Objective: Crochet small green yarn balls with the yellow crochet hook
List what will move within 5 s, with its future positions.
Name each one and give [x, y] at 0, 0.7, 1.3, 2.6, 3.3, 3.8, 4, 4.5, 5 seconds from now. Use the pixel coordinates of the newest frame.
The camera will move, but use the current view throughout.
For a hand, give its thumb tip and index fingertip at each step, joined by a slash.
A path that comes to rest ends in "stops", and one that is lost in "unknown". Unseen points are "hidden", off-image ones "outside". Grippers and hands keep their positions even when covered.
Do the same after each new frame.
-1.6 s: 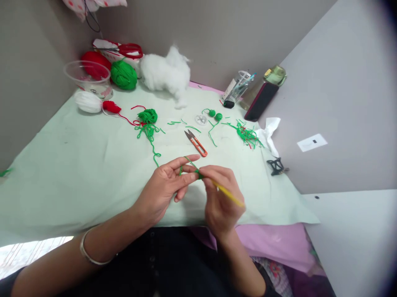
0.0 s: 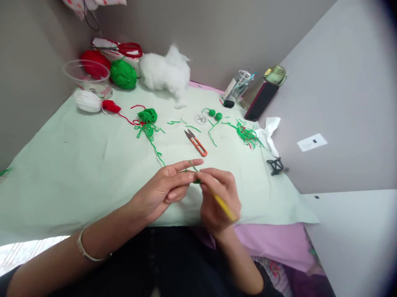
yellow crochet hook: [223, 205] [239, 183] [237, 179] [237, 177] [248, 181] [249, 185] [250, 188] [253, 189] [254, 190]
small green crochet piece with working yarn: [197, 180] [199, 175] [200, 178] [199, 175] stops
left hand: [200, 170]/[204, 163] [203, 173]/[205, 160] [205, 176]/[206, 158] [202, 173]/[203, 157] [200, 170]/[201, 163] [199, 171]/[199, 164] [199, 173]/[197, 150] [200, 174]/[199, 155] [198, 175]/[199, 159]
right hand: [206, 182]/[198, 176] [215, 174]/[206, 172] [219, 172]/[208, 172] [219, 172]/[211, 169] [225, 173]/[215, 173] [224, 175]/[215, 174] [226, 176]/[215, 175] [228, 178]/[217, 175] [229, 179]/[216, 177]

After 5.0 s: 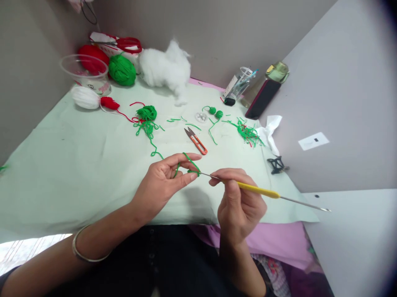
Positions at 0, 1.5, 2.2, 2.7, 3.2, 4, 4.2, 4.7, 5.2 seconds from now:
yellow crochet hook: [256, 190] [242, 205] [237, 205] [215, 205] [236, 179] [239, 176] [239, 171] [249, 191] [252, 196]
left hand: [198, 173]/[200, 157] [195, 176]/[195, 141] [198, 177]/[194, 145] [204, 173]/[201, 156] [202, 172]/[202, 153] [204, 178]/[204, 156] [201, 176]/[203, 157] stops
right hand: [229, 178]/[217, 176] [214, 188]/[205, 184] [213, 186]/[206, 180] [206, 180]/[199, 174] [214, 171]/[205, 169] [218, 169]/[209, 168] [225, 168]/[214, 170] [219, 183]/[209, 178] [224, 186]/[213, 181]

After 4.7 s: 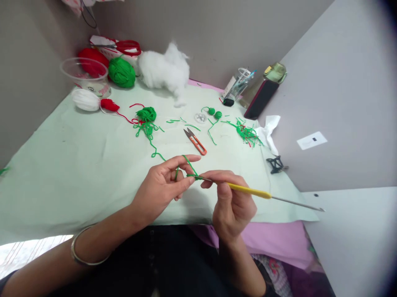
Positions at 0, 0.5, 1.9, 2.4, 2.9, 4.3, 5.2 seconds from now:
yellow crochet hook: [247, 191] [251, 195] [233, 192] [234, 180] [242, 180] [247, 189] [208, 206]
left hand: [197, 177]/[199, 160] [198, 176]/[200, 158] [202, 172]/[203, 156] [199, 171]/[200, 154] [200, 169]/[200, 159] [198, 173]/[193, 148] [202, 171]/[201, 156]
right hand: [219, 183]/[208, 178] [224, 186]/[212, 181] [206, 178]/[198, 171] [212, 171]/[204, 169] [221, 174]/[213, 171] [222, 180]/[211, 175] [203, 182]/[196, 174]

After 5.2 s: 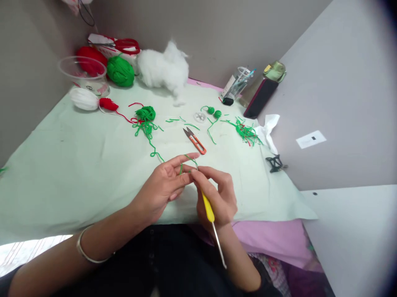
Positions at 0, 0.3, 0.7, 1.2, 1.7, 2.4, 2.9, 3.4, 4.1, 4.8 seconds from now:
yellow crochet hook: [207, 205] [235, 177] [238, 170] [238, 195] [237, 178] [234, 179] [240, 186] [233, 179] [238, 176] [225, 198]
right hand: [202, 181]/[195, 173] [217, 171]/[208, 169] [223, 168]/[213, 168] [212, 184]/[202, 177] [219, 172]/[209, 169] [214, 171]/[206, 168] [215, 179]/[205, 173] [216, 172]/[206, 170] [217, 170]/[209, 168] [206, 180]/[199, 173]

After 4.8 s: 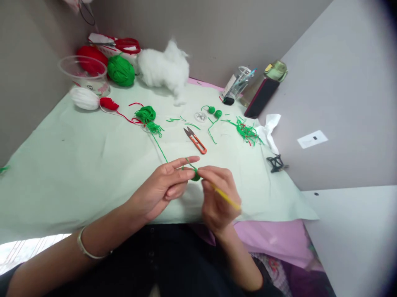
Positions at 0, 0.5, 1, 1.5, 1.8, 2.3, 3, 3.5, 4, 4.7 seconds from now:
yellow crochet hook: [225, 197] [210, 201] [237, 169] [207, 205] [235, 178] [243, 175] [228, 200] [232, 179] [237, 171] [230, 173]
small green crochet piece with working yarn: [196, 176] [196, 175] [197, 173] [197, 174] [197, 174] [193, 168] [189, 173] [197, 174] [196, 171] [197, 175]
right hand: [207, 179]/[199, 172] [204, 178]/[197, 170] [221, 167]/[210, 167] [200, 183]/[194, 174] [218, 172]/[207, 170] [223, 171]/[213, 168] [204, 185]/[194, 177] [213, 172]/[203, 170] [221, 168]/[210, 167] [215, 168]/[205, 168]

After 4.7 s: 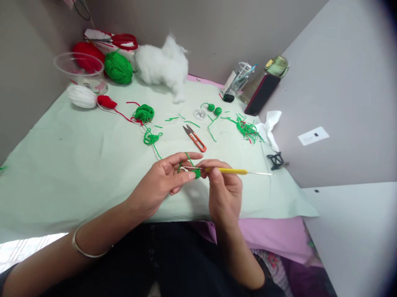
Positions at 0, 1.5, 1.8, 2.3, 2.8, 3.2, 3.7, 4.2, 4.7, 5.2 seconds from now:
yellow crochet hook: [230, 171] [245, 176] [236, 170] [227, 199] [234, 180] [242, 171] [238, 167] [245, 179] [246, 179] [238, 168]
small green crochet piece with working yarn: [197, 173] [190, 166] [197, 172] [190, 172] [196, 172] [191, 166] [193, 172] [191, 168] [192, 167] [194, 172]
left hand: [198, 171]/[202, 155] [193, 165]/[200, 156] [198, 171]/[203, 156] [194, 173]/[196, 154] [198, 170]/[199, 151] [193, 164]/[198, 153] [195, 169]/[198, 156] [195, 165]/[199, 154] [195, 164]/[201, 157] [196, 171]/[200, 156]
right hand: [215, 167]/[205, 166] [220, 171]/[209, 166] [217, 167]/[208, 165] [205, 181]/[195, 175] [212, 171]/[202, 168] [221, 168]/[210, 165] [222, 167]/[210, 167] [220, 173]/[208, 168] [220, 170]/[210, 166] [223, 167]/[211, 167]

